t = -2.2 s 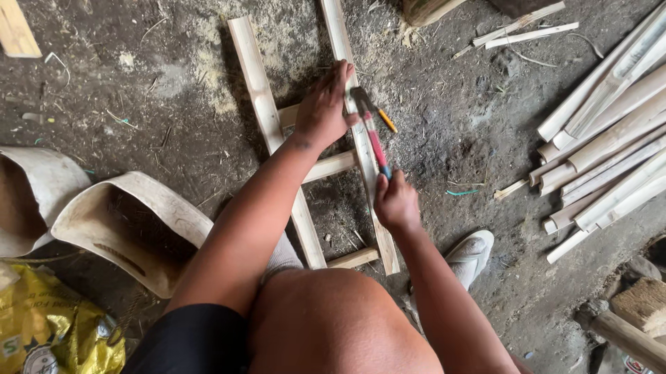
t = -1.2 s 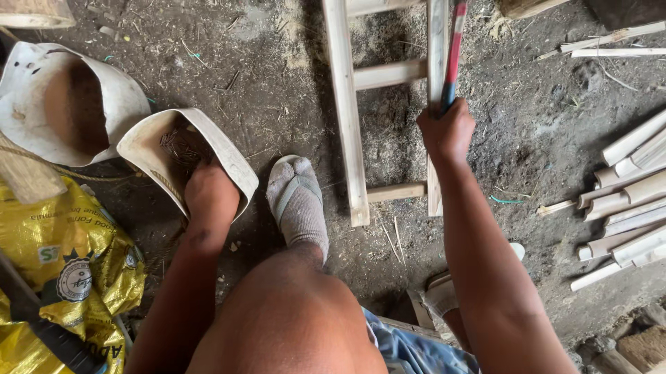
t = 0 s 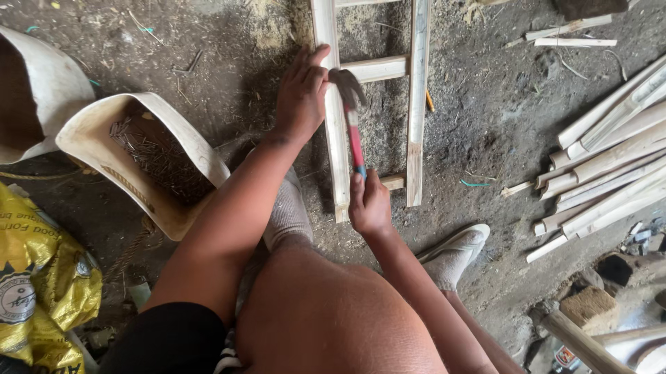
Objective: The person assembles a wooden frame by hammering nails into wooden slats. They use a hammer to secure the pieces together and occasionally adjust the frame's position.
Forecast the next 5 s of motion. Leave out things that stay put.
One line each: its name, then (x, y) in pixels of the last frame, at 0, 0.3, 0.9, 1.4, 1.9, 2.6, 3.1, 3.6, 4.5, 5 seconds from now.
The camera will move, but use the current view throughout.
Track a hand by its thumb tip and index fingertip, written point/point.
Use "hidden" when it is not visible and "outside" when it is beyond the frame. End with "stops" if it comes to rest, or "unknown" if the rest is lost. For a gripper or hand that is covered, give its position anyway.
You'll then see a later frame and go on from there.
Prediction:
claw hammer with red and blue handle: (354, 130) (382, 137) (374, 150) (366, 123) (366, 139) (437, 81) (465, 95) (491, 87) (406, 74) (392, 95)
ladder-shaped bamboo frame: (375, 73) (375, 71) (371, 73) (371, 72) (372, 74) (366, 66) (384, 75) (378, 68) (316, 80) (315, 79)
left hand: (327, 78)/(324, 81) (335, 114)/(320, 51) (333, 115)/(318, 47) (333, 113)/(319, 46) (333, 116)/(319, 51) (157, 161)/(150, 151) (183, 160)/(171, 139) (317, 99)/(328, 115) (184, 155)/(168, 138) (194, 174)/(186, 171)
right hand: (359, 176)/(359, 186) (369, 191)/(360, 188) (369, 174)/(361, 176) (365, 166)/(360, 169) (363, 177)/(359, 181) (407, 130)/(420, 132) (413, 145)/(424, 151) (427, 142)/(431, 145) (380, 123)/(386, 122) (369, 146)/(384, 144)

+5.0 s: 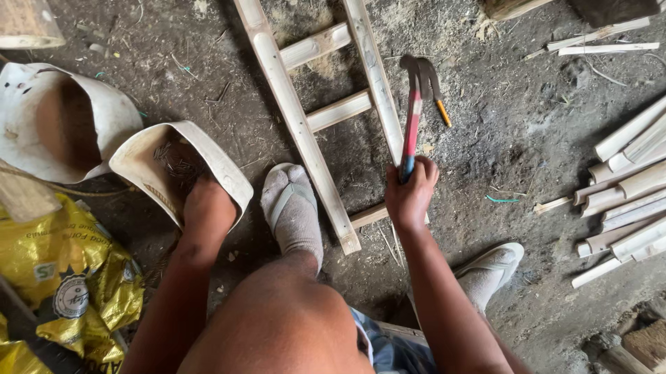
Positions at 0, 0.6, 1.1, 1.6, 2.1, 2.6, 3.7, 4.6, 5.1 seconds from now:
claw hammer with red and blue handle: (413, 119) (389, 165) (404, 163) (419, 162) (459, 179) (406, 138) (405, 141) (417, 30) (378, 171)
ladder-shaped bamboo frame: (337, 108) (334, 112) (344, 108) (343, 108) (339, 103) (334, 104) (335, 97) (339, 54) (347, 74)
left hand: (229, 190)/(223, 188) (215, 174)/(215, 166) (352, 125)/(358, 116) (389, 95)/(390, 100) (396, 113)/(397, 61) (395, 116)/(393, 63) (389, 119)/(388, 65) (217, 194)/(216, 190) (239, 166)/(234, 157)
right hand: (390, 168)/(405, 166) (374, 209)/(385, 209) (391, 203)/(402, 210) (405, 204)/(404, 210) (416, 206)/(409, 198) (399, 181)/(398, 184) (401, 184)/(411, 194) (396, 83)/(404, 86) (368, 195)/(370, 201)

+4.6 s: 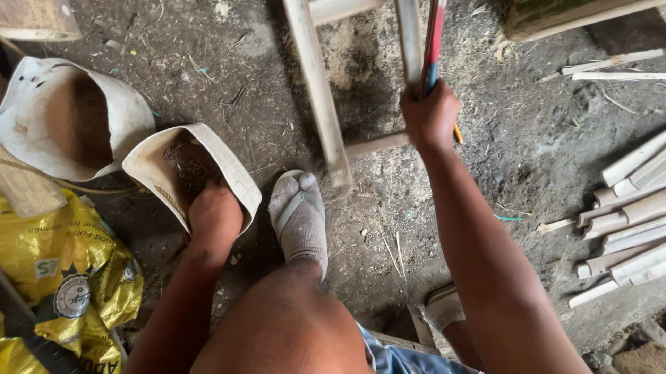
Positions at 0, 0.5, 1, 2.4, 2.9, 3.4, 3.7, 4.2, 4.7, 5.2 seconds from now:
claw hammer with red and blue handle: (435, 42) (385, 180) (367, 206) (350, 198) (389, 218) (376, 196) (363, 198) (471, 174) (450, 190) (472, 179)
ladder-shaped bamboo frame: (359, 62) (368, 83) (364, 96) (368, 94) (367, 92) (372, 75) (372, 75) (372, 75) (372, 75) (349, 56)
left hand: (229, 195)/(228, 192) (256, 170)/(252, 160) (331, 142)/(334, 138) (349, 173)/(334, 119) (348, 175)/(333, 119) (247, 171)/(236, 159) (244, 193)/(238, 175) (233, 177)/(233, 171) (387, 133)/(393, 129) (410, 118)/(410, 122)
right hand: (411, 92)/(420, 95) (379, 202)/(381, 208) (374, 221)/(375, 232) (366, 211)/(366, 217) (376, 218)/(370, 214) (386, 210)/(374, 222) (374, 210)/(365, 226) (450, 183)/(431, 197) (424, 197)/(408, 212) (434, 202)/(414, 213)

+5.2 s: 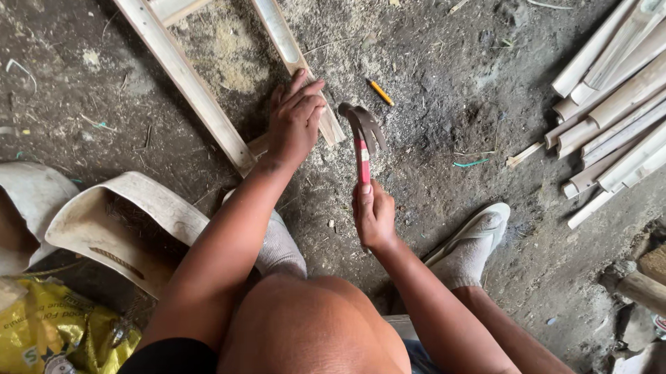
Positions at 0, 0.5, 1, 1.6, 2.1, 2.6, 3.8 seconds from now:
claw hammer with red and blue handle: (363, 161) (359, 160) (386, 184) (371, 140) (385, 183) (353, 145) (465, 230)
ladder-shaped bamboo frame: (229, 68) (228, 69) (229, 66) (230, 58) (226, 56) (220, 40) (427, 163)
pale split bamboo slat: (619, 47) (619, 47) (619, 47) (619, 47) (619, 47) (619, 47) (624, 34)
left hand: (320, 105)/(322, 109) (319, 103)/(323, 109) (341, 134)/(308, 65) (336, 141)/(316, 69) (331, 141)/(316, 70) (329, 144)/(317, 77) (495, 279)/(498, 246)
right hand: (367, 183)/(357, 199) (363, 184)/(350, 194) (370, 200)/(353, 188) (367, 163)/(354, 174) (372, 180)/(358, 181) (363, 160)/(365, 172) (542, 103)/(554, 99)

